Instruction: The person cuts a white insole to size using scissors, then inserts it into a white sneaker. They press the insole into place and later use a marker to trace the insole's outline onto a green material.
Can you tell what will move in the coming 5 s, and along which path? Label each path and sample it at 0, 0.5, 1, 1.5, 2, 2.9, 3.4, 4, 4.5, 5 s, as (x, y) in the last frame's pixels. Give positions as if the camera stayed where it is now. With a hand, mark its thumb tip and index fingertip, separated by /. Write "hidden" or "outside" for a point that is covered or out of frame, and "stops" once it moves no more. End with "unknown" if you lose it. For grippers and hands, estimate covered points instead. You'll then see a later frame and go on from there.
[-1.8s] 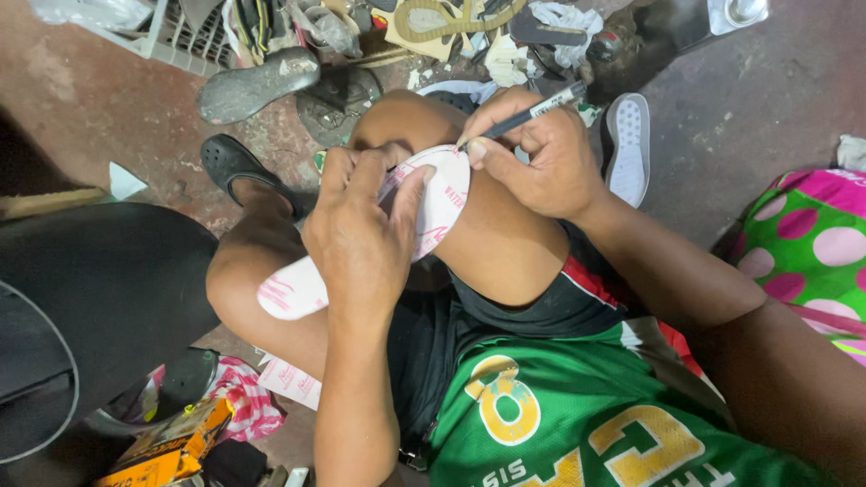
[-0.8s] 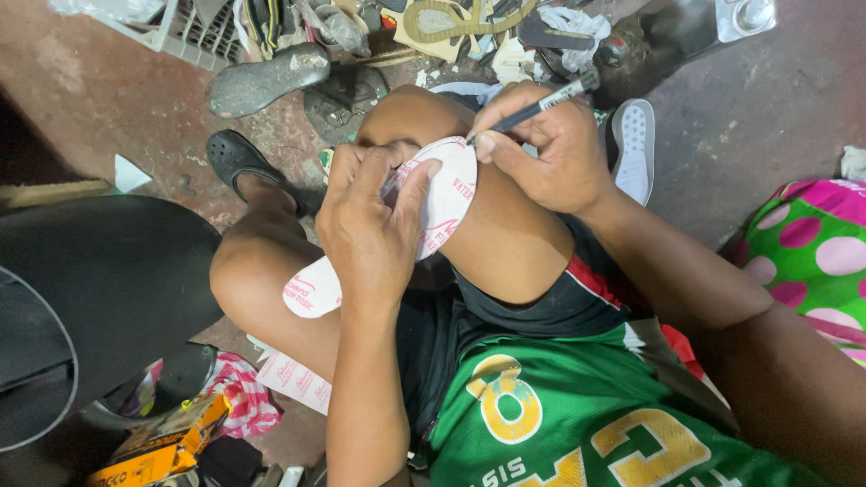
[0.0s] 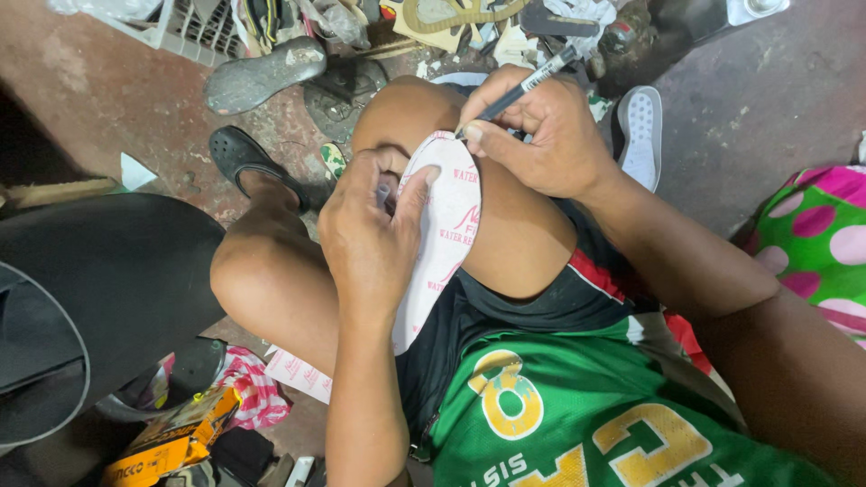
white insole with pink print: (433, 243) (432, 239) (434, 231) (434, 233) (434, 236) (437, 228) stops
black marker pen: (520, 91) (519, 95) (510, 86) (508, 86) (514, 98) (503, 84) (497, 80) (501, 96) (504, 102) (513, 121)
clear pen cap: (386, 196) (378, 199) (372, 199) (373, 199) (372, 201) (368, 200) (361, 204) stops
left hand: (431, 171)/(399, 170) (427, 170)/(397, 168) (415, 167)/(394, 169) (418, 166)/(392, 165) (418, 168)/(392, 167) (403, 161)/(388, 172) (394, 160)/(381, 175) (380, 163)/(370, 174) stops
right hand: (474, 133)/(470, 117) (472, 132)/(470, 119) (469, 130)/(464, 118) (463, 131)/(462, 114) (470, 132)/(465, 120) (462, 126)/(458, 110) (458, 126)/(452, 112) (461, 134)/(455, 120) (461, 140)/(456, 129) (467, 154)/(465, 141)

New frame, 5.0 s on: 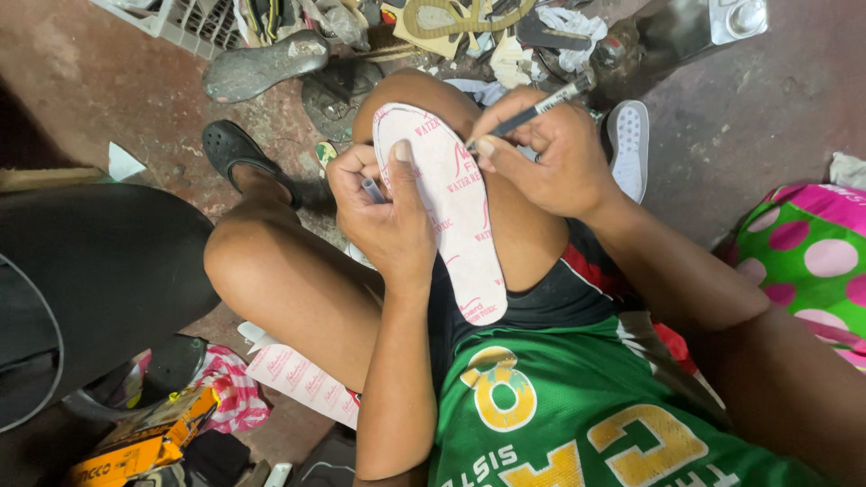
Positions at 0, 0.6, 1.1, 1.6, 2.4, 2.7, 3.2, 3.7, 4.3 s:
white insole with pink print: (452, 211) (454, 207) (448, 201) (441, 195) (439, 192) (438, 192) (453, 213) (428, 196) (404, 139)
black marker pen: (529, 114) (535, 133) (532, 132) (531, 138) (529, 139) (544, 153) (569, 114) (502, 216) (603, 192)
clear pen cap: (374, 191) (371, 189) (362, 188) (359, 181) (353, 179) (353, 179) (392, 226) hidden hidden
left hand: (401, 144)/(385, 158) (389, 145)/(380, 164) (375, 145)/(368, 161) (366, 141)/(360, 150) (364, 138)/(358, 146) (363, 138)/(356, 147) (431, 203)/(377, 155) (369, 164)/(380, 161) (347, 194)/(343, 174)
right hand: (483, 144)/(481, 132) (489, 158)/(486, 147) (488, 163)/(487, 153) (483, 168)/(482, 156) (486, 177)/(485, 165) (506, 184)/(500, 176) (513, 139)/(517, 126) (457, 234)/(451, 220) (523, 211)/(531, 194)

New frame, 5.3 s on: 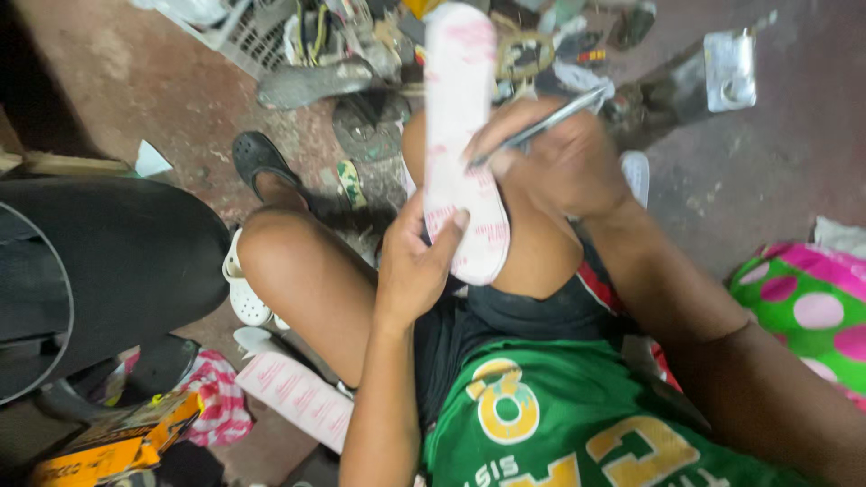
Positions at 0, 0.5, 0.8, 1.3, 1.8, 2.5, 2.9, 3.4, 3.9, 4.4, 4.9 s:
white insole with pink print: (459, 149) (419, 135) (419, 133) (417, 133) (419, 134) (417, 138) (413, 136) (413, 141) stops
black marker pen: (536, 129) (539, 149) (536, 147) (528, 135) (522, 126) (535, 95) (514, 115) (520, 138) (529, 145) (496, 95) (509, 87)
left hand: (466, 222)/(466, 195) (444, 200)/(432, 171) (445, 199)/(432, 168) (444, 201)/(431, 169) (448, 202)/(437, 172) (447, 204)/(433, 174) stops
right hand: (489, 162)/(484, 152) (498, 168)/(495, 151) (496, 171)/(492, 153) (486, 164)/(481, 147) (476, 150)/(471, 132) (482, 114)/(481, 99) (470, 143)/(467, 126) (482, 164)/(477, 147) (491, 172)/(487, 154) (459, 122)/(455, 106) (466, 111)/(464, 93)

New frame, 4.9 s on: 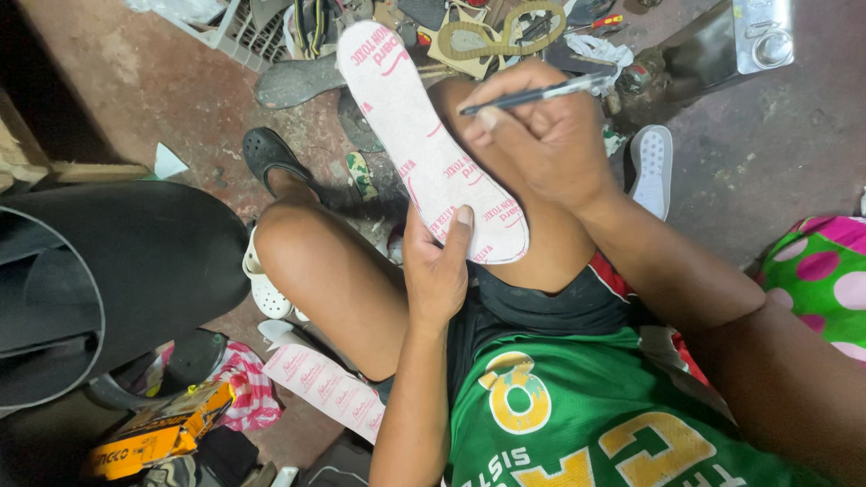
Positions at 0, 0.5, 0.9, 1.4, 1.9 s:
white insole with pink print: (428, 149) (412, 161) (428, 186) (466, 198) (432, 154)
black marker pen: (534, 95) (584, 123) (574, 101) (547, 52) (561, 118)
left hand: (465, 213)/(447, 178) (426, 178)/(424, 161) (471, 194)/(485, 187) (449, 214)/(441, 203) (434, 176)/(423, 157)
right hand: (487, 120)/(485, 101) (537, 118)/(528, 98) (517, 98)/(512, 81) (490, 69)/(480, 64) (509, 141)/(507, 131)

